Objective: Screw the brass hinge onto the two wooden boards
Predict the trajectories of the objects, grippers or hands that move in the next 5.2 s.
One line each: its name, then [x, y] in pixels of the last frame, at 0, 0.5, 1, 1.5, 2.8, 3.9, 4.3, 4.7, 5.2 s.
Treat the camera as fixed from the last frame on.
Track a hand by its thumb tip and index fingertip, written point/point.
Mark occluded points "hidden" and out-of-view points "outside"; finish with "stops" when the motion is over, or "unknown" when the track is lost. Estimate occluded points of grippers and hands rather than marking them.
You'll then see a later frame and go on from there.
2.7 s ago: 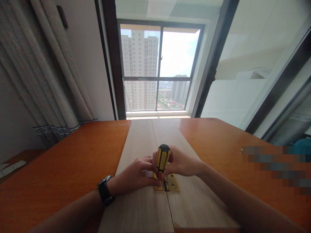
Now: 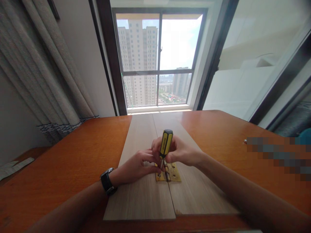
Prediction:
right hand: [168, 164]/[155, 153] [166, 160]/[155, 149] [168, 155]/[151, 152] [162, 167]/[156, 154] [163, 168]/[156, 153] [166, 174]/[158, 153] [167, 157]/[155, 147] [166, 161]/[154, 151] [164, 168]/[158, 152]

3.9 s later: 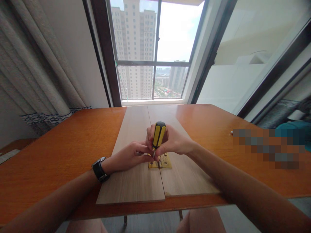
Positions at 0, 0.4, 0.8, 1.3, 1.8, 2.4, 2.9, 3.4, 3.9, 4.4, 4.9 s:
yellow and black screwdriver: [157, 140] [156, 135] [157, 136] [157, 138] [156, 140] [158, 137] [160, 136] [158, 136] [164, 139] [155, 138] [157, 137]
left hand: [155, 161]/[158, 163] [156, 159]/[159, 162] [156, 158]/[160, 163] [156, 159]/[157, 160] [156, 162]/[158, 162] [156, 159]/[158, 163] [157, 160]/[159, 163] [156, 160]/[160, 164] [150, 145]/[154, 150] [155, 160]/[157, 162] [154, 159]/[157, 163]
right hand: [158, 160]/[151, 141] [160, 145]/[149, 135] [159, 148]/[147, 139] [156, 155]/[151, 140] [157, 165]/[154, 144] [159, 155]/[152, 142] [160, 159]/[154, 143] [161, 147]/[152, 138] [161, 156]/[151, 145] [157, 154]/[150, 144] [156, 154]/[153, 140]

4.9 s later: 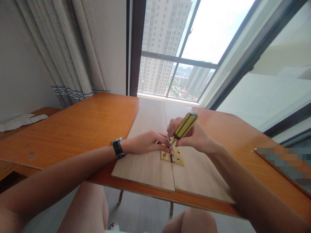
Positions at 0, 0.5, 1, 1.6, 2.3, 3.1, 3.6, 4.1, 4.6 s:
yellow and black screwdriver: [181, 131] [183, 133] [180, 130] [181, 132] [185, 134] [186, 117] [184, 117] [191, 115] [201, 113]
small metal screw: hidden hidden hidden hidden hidden hidden hidden [173, 132] [179, 139]
left hand: [170, 152]/[172, 157] [170, 152]/[173, 157] [170, 153]/[172, 154] [168, 145]/[170, 149] [163, 130]/[163, 134] [169, 133]/[169, 135] [167, 133]/[167, 136] [173, 131]/[172, 132] [179, 138]/[179, 139]
right hand: [177, 147]/[175, 134] [178, 149]/[176, 136] [175, 148]/[173, 133] [178, 148]/[174, 134] [180, 153]/[177, 138] [186, 113]/[186, 111] [184, 115]/[183, 111] [191, 112]/[191, 108] [200, 111]/[200, 107]

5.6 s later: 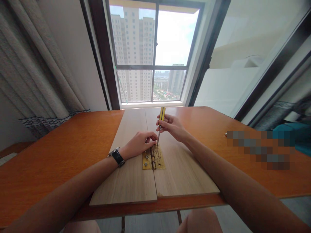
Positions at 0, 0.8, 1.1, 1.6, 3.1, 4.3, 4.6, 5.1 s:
right hand: [159, 122]/[158, 119] [159, 122]/[158, 118] [160, 120]/[159, 116] [163, 117]/[161, 113] [157, 119]/[155, 112] [155, 123]/[155, 116] [157, 118]/[156, 115] [157, 118]/[159, 113]

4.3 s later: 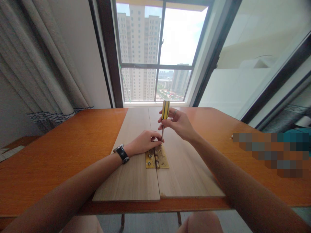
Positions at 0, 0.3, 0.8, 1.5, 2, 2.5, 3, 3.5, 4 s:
left hand: [163, 143]/[163, 145] [162, 143]/[163, 145] [161, 144]/[163, 145] [164, 142]/[162, 146] [164, 142]/[162, 146] [162, 137]/[164, 141] stops
right hand: [160, 122]/[160, 114] [163, 117]/[161, 114] [162, 117]/[164, 112] [163, 110]/[155, 103] [162, 106]/[162, 107] [154, 107]/[159, 111] [162, 112]/[160, 111] [165, 112]/[154, 110] [160, 113]/[157, 112]

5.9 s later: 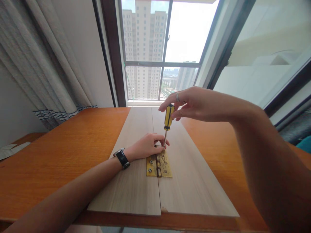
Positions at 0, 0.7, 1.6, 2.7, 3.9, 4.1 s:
right hand: [172, 115]/[160, 113] [169, 117]/[162, 117] [176, 117]/[169, 120] [167, 119]/[159, 113] [176, 119]/[170, 123] [176, 120]/[172, 123]

